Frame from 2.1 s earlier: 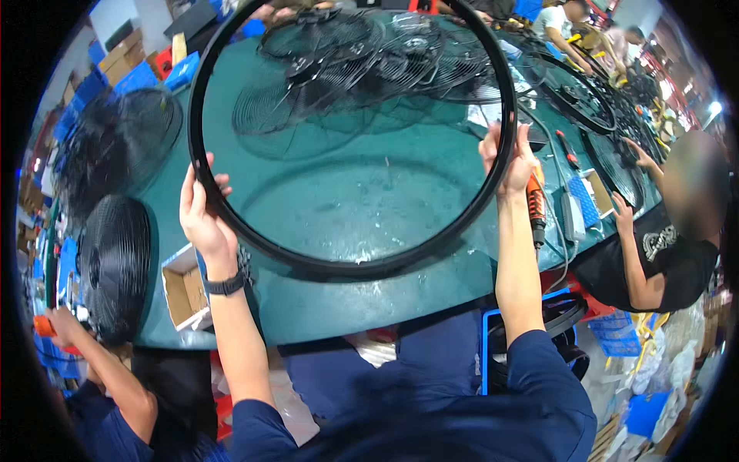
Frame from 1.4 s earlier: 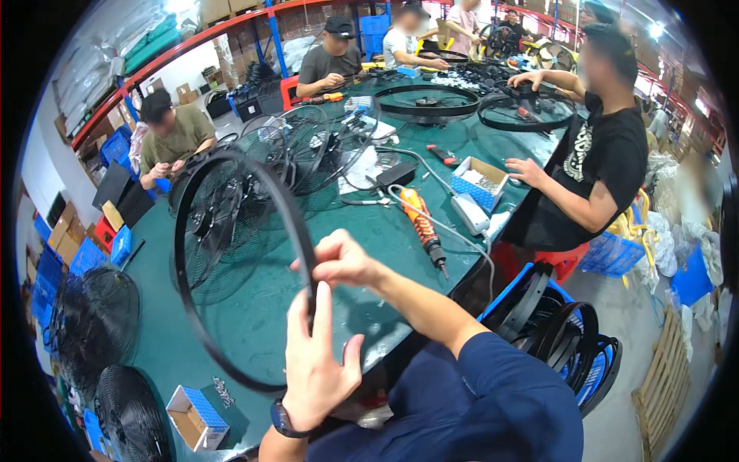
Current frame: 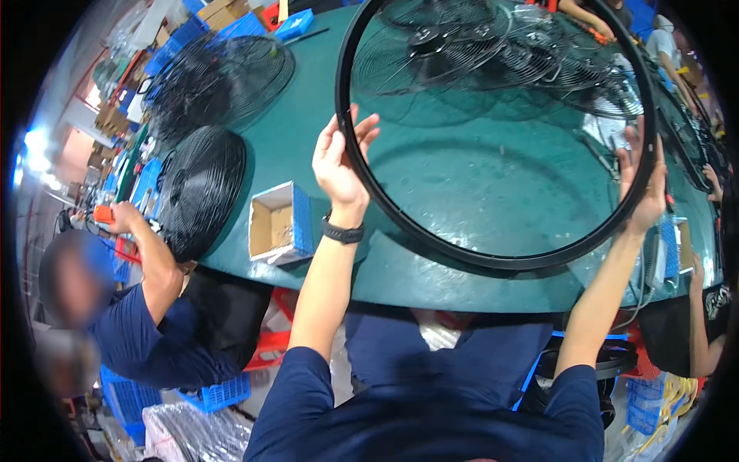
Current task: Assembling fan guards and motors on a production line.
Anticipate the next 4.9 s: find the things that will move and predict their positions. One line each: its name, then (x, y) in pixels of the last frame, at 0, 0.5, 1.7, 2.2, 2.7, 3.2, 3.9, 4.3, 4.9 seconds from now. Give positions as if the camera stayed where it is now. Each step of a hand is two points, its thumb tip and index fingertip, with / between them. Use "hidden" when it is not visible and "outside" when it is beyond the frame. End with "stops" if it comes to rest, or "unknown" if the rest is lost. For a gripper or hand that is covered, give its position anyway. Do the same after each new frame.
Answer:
black plastic ring: (497, 110) (499, 147) (501, 228) (475, 215) (475, 224) stops
wire fan guard with motor: (430, 49) (430, 49) (430, 49) (430, 49) (418, 43) (604, 130) (504, 180) (446, 191) (516, 214)
left hand: (335, 132)/(341, 112) (322, 132)/(340, 121) (386, 239)/(388, 212) (417, 277)/(390, 233) (431, 279)/(409, 246) (429, 279)/(407, 236) (519, 396)/(512, 315) (471, 393)/(413, 348) (441, 315)/(446, 281)
right hand: (663, 165)/(650, 129) (673, 170)/(646, 126) (605, 215)/(607, 195) (531, 102)/(530, 98) (466, 3)/(462, 6) unknown

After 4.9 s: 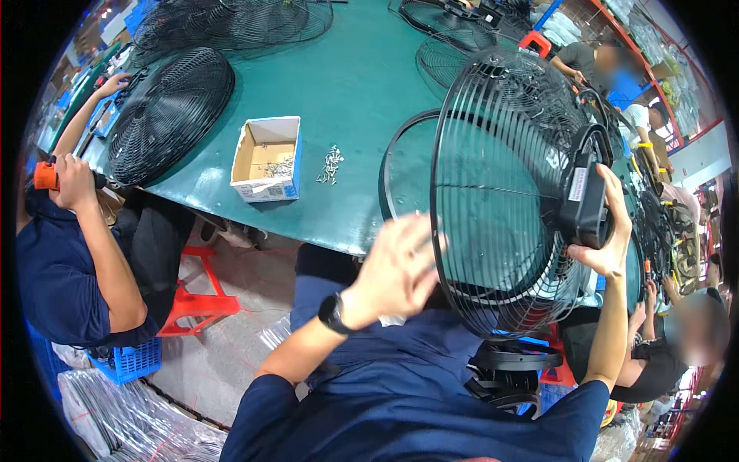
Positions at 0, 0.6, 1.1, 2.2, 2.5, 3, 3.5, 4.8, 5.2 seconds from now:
black plastic ring: (464, 202) (446, 198) (448, 206) (460, 219) (465, 220) (461, 222) (462, 219) (472, 213) (474, 209)
wire fan guard with motor: (520, 194) (471, 209) (457, 200) (462, 211) (463, 213) (463, 215) (464, 212) (477, 206) (479, 202)
left hand: (430, 275)/(444, 242) (376, 241)/(358, 181) (381, 266)/(362, 185) (355, 254)/(344, 179) (355, 254)/(338, 178) (362, 259)/(347, 178) (360, 255)/(344, 177) (369, 239)/(358, 164) (367, 239)/(356, 170)
right hand: (573, 248)/(601, 167) (522, 238)/(518, 167) (510, 223)/(499, 160) (535, 199)/(539, 185) (533, 204)/(535, 192) (540, 205)/(540, 192) (533, 204)/(535, 192) (539, 205)/(541, 194) (539, 205)/(542, 194)

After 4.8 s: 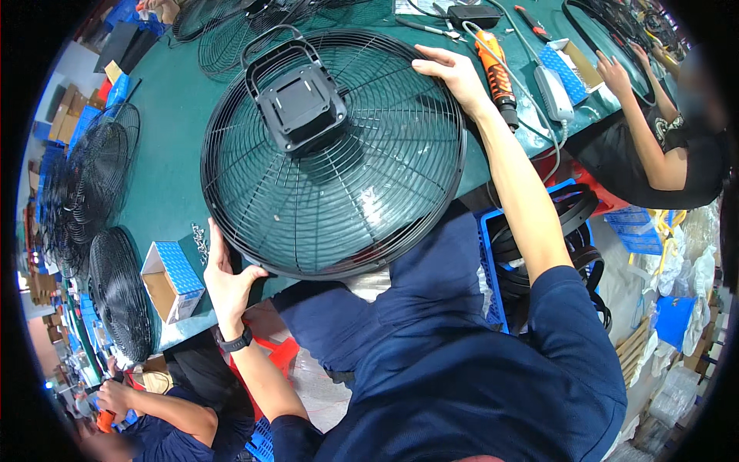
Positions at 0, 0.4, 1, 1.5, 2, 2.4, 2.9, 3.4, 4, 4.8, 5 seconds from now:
black plastic ring: (334, 157) (333, 152) (339, 147) (328, 143) stops
wire fan guard with motor: (330, 148) (330, 143) (337, 137) (323, 135) stops
orange electric screwdriver: (495, 75) (495, 75) (495, 75) (491, 52) (522, 65) (573, 76) (544, 77) (532, 58) (543, 59) (557, 62) (544, 66)
left hand: (270, 270)/(214, 221) (271, 268)/(218, 225) (273, 264)/(226, 221) (287, 259)/(237, 222) (283, 255)/(234, 223) (278, 266)/(232, 235) (249, 273)/(210, 242) (198, 268)/(193, 258) (194, 259)/(194, 249) (197, 257)/(191, 234) (186, 271)/(185, 249)
right hand: (416, 68)/(417, 50) (418, 66)/(419, 49) (420, 70)/(424, 49) (471, 55)/(470, 48) (512, 78)/(528, 52) (559, 69)/(570, 44) (524, 67)/(527, 56) (509, 49)/(512, 34) (451, 25)/(454, 16) (530, 55)/(532, 44) (514, 76)/(504, 62)

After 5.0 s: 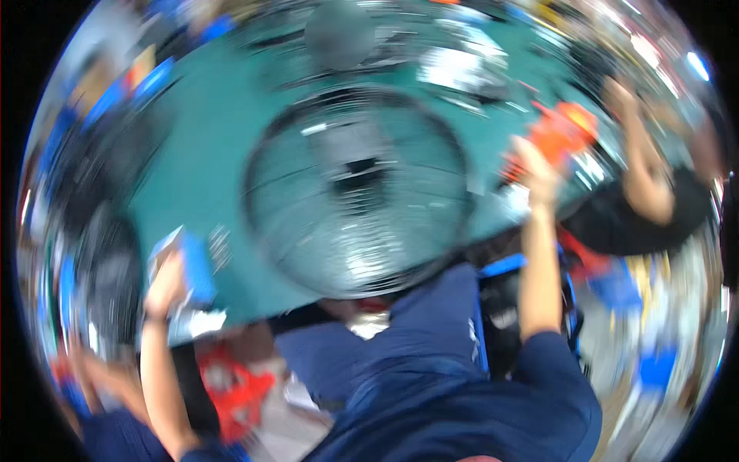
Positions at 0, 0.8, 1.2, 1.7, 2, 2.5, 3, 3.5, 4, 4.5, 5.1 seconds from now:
orange electric screwdriver: (548, 144) (547, 137) (540, 130) (548, 136) (541, 134) (540, 129) (539, 129) (543, 137) (551, 155) (553, 194) hidden
left hand: (187, 278)/(189, 256) (188, 244)/(190, 234) (167, 271)/(168, 263) (182, 270)/(192, 261) (183, 271)/(195, 262) (211, 223)/(228, 220) (232, 186)/(252, 189) (285, 147)/(306, 156) (327, 126)/(349, 136) (141, 293)/(144, 298) (258, 355)/(262, 350)
right hand: (523, 151)/(515, 138) (518, 131)/(529, 129) (508, 129)/(519, 125) (517, 134)/(527, 127) (511, 134)/(523, 125) (508, 131)/(520, 123) (504, 135)/(516, 125) (509, 138)/(522, 136) (518, 150)/(532, 148) (529, 170)/(540, 163) (441, 195)/(407, 183)

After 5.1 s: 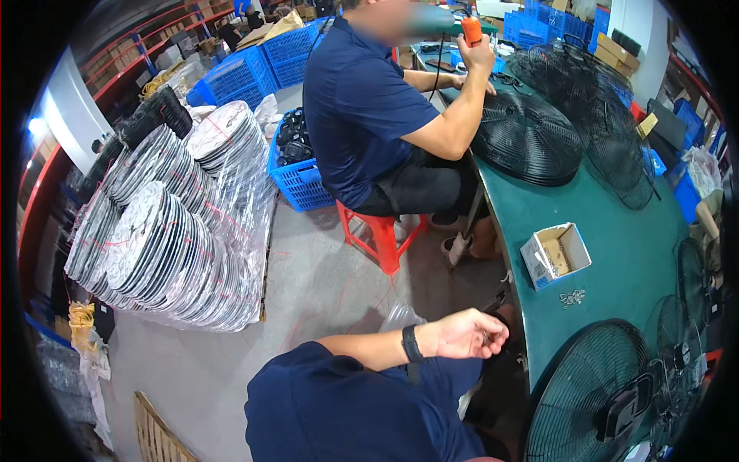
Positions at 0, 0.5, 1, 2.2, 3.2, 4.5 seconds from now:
orange electric screwdriver: hidden hidden (559, 454) (545, 449) outside outside
handful of small screws: (490, 336) (481, 392) (475, 397) (447, 389) hidden hidden
left hand: (497, 328)/(503, 334) (496, 392)/(500, 396) (490, 402)/(495, 403) (464, 387)/(470, 392) (507, 378)/(501, 391) (519, 406)/(518, 414)

